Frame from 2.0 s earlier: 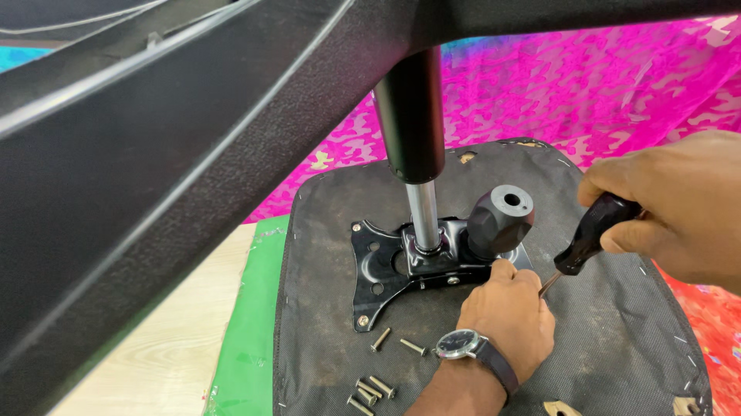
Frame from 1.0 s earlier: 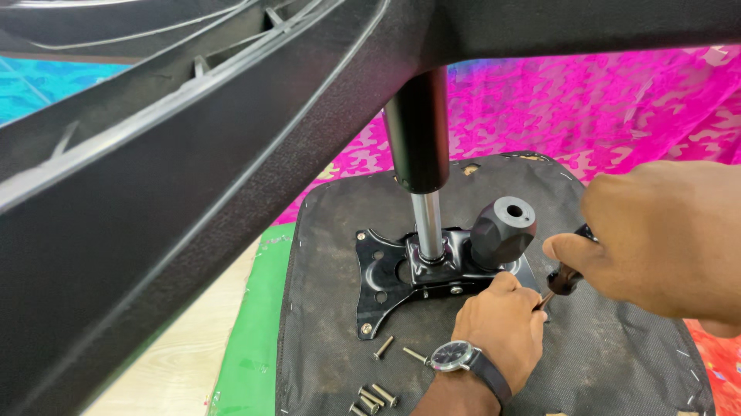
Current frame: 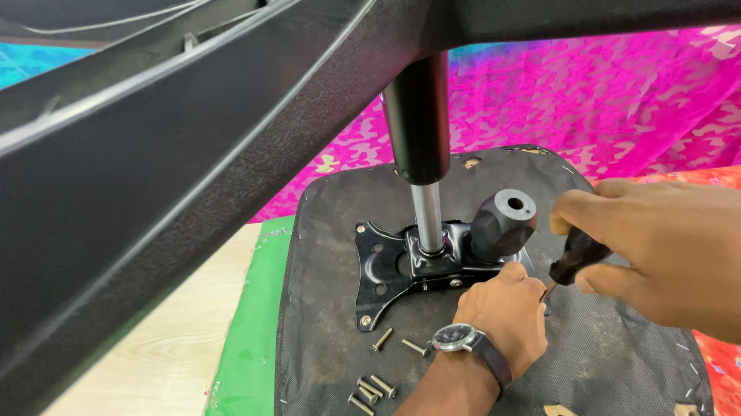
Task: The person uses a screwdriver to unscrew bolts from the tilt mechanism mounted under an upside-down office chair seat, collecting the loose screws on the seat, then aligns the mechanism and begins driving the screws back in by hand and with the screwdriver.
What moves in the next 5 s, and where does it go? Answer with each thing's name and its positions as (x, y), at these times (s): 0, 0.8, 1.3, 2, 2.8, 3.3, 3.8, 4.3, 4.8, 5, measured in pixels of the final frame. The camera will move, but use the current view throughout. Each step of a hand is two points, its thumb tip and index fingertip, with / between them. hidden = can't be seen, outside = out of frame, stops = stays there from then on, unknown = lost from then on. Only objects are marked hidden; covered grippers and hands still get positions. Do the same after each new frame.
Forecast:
black-handled screwdriver: (572, 260) (560, 251) (569, 250) (574, 248) (559, 247) (556, 248) (569, 245) (581, 257) (569, 253) (569, 253)
right hand: (567, 278)/(555, 224) (545, 241)/(598, 221) (562, 230)/(627, 234) (575, 247)/(566, 213) (549, 219)/(609, 211) (547, 212)/(611, 222) (557, 212)/(632, 223) (588, 269)/(614, 257) (556, 256)/(608, 246) (563, 254)/(608, 261)

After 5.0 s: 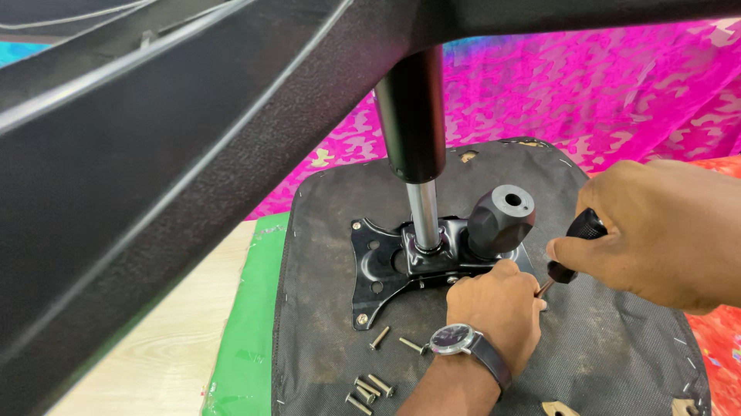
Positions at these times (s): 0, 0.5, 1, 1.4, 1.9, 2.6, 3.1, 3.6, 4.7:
black-handled screwdriver: (570, 254) (578, 255) (572, 255) (578, 260) (567, 249) (581, 255) (574, 258) (563, 256) (573, 276)
left hand: (542, 303)/(528, 304) (544, 304)/(526, 306) (534, 309)/(539, 295) (537, 308)/(539, 300) (542, 306)/(533, 304) (543, 304)/(539, 294) (545, 305)/(537, 301) stops
right hand: (563, 256)/(610, 262) (572, 252)/(619, 263) (558, 255)/(574, 232) (584, 280)/(595, 249) (554, 258)/(605, 252) (577, 271)/(602, 254) (568, 263)/(619, 259) (562, 244)/(632, 263) (582, 278)/(644, 259)

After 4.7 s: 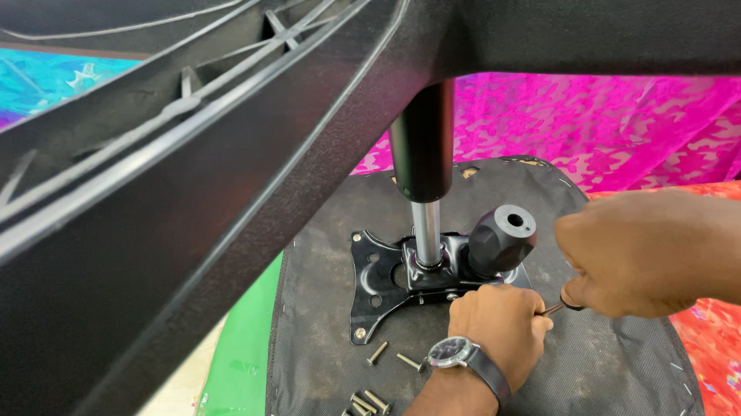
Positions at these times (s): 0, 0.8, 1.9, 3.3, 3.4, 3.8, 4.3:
black-handled screwdriver: (572, 297) (588, 304) (589, 301) (560, 286) (561, 284) (570, 287) (567, 268)
left hand: (552, 321)/(539, 320) (550, 323)/(542, 320) (547, 320)/(543, 321) (535, 341)/(522, 316) (533, 339)/(521, 319) (529, 336)/(515, 319) (546, 321)/(535, 319)
right hand: (581, 300)/(642, 283) (596, 306)/(670, 312) (597, 306)/(656, 295) (572, 293)/(611, 265) (573, 292)/(627, 270) (572, 290)/(631, 271) (566, 288)/(612, 268)

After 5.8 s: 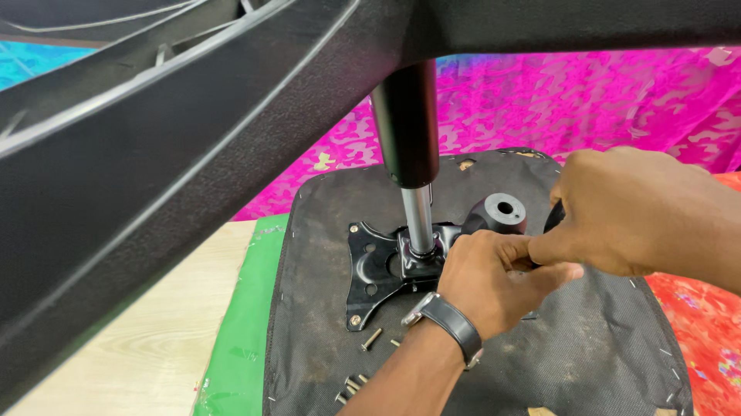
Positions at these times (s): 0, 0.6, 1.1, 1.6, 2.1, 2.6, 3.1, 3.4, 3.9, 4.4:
black-handled screwdriver: (551, 226) (575, 228) (537, 220) (526, 205) (526, 199) (549, 204) (572, 208) (586, 211) (571, 232) (572, 204)
left hand: (575, 272)/(561, 259) (632, 271)/(579, 275) (592, 242)/(575, 245) (579, 251)/(579, 248) (639, 233)/(512, 176) (613, 214)/(533, 186) (628, 231)/(577, 221) (629, 233)/(601, 247) (626, 268)/(581, 243) (613, 237)/(587, 253)
right hand: (546, 252)/(611, 245) (563, 252)/(594, 221) (505, 214)/(537, 221) (510, 199)/(550, 212) (505, 197)/(552, 219) (526, 184)/(587, 221) (554, 195)/(623, 231) (555, 230)/(574, 201) (514, 225)/(537, 232) (524, 176)/(550, 210)

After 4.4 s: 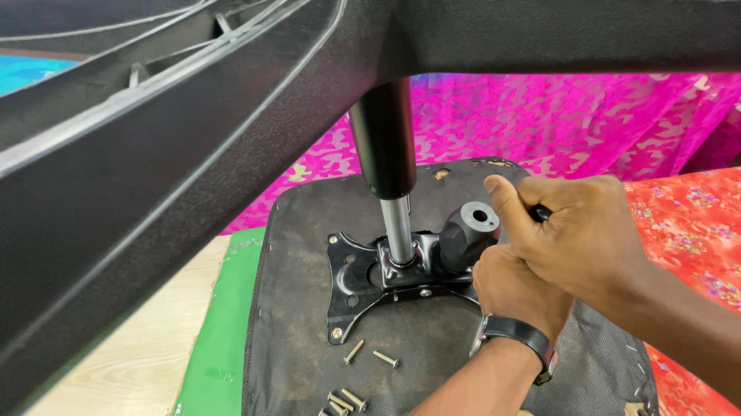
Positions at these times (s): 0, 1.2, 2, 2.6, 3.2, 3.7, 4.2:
black-handled screwdriver: (540, 215) (541, 253) (533, 257) (532, 259) (532, 273) (531, 271) (512, 256)
left hand: (577, 245)/(555, 261) (508, 329)/(501, 297) (504, 324)/(497, 319) (502, 319)/(503, 307) (499, 326)/(499, 317) (503, 319)/(498, 312) (454, 338)/(448, 326)
right hand: (495, 189)/(520, 221) (529, 237)/(543, 219) (512, 243)/(553, 252) (525, 253)/(556, 257) (532, 272)/(593, 271) (530, 281)/(576, 261) (501, 270)/(522, 259)

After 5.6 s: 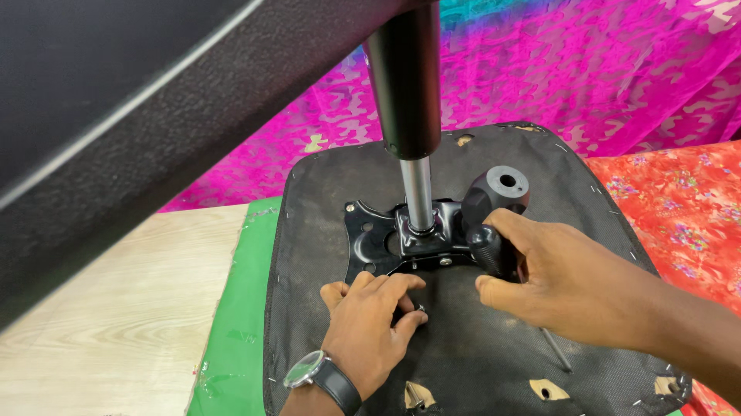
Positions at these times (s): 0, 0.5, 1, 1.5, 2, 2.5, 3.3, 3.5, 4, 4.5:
black-handled screwdriver: (509, 275) (485, 276) (477, 286) (475, 299) (463, 310) (466, 311) (444, 335) (442, 335) (438, 336) (438, 340)
silver screw: hidden hidden (371, 317) (365, 328) (367, 323) (367, 315) (376, 303) (381, 300) (387, 305) (388, 308)
silver screw: (371, 362) (371, 362) (371, 362) (371, 362) (371, 362) (382, 329) (386, 318) (388, 314) (394, 318) (394, 320)
silver screw: (359, 365) (359, 365) (359, 365) (359, 365) (356, 358) (366, 337) (383, 322) (387, 320) hidden hidden
silver screw: (357, 373) (357, 373) (357, 373) (357, 373) (359, 358) (361, 344) (380, 328) (385, 327) (393, 332) (393, 341)
silver screw: (350, 383) (350, 383) (350, 383) (350, 383) (353, 370) (356, 359) (383, 336) (392, 334) (394, 342) (392, 349)
left hand: (424, 320)/(425, 288) (381, 304)/(382, 283) (372, 297)/(365, 282) (358, 325)/(355, 325) (360, 388)/(361, 327) (356, 387)/(345, 339) (382, 349)/(360, 328) (388, 345)/(371, 329) (396, 401)/(381, 334) (401, 391)/(380, 344)
right hand: (484, 287)/(495, 260) (465, 297)/(474, 270) (464, 308)/(463, 276) (465, 322)/(471, 303) (443, 352)/(449, 301) (440, 347)/(457, 309) (428, 393)/(446, 327) (425, 381)/(438, 326) (409, 400)/(446, 338) (422, 383)/(440, 338)

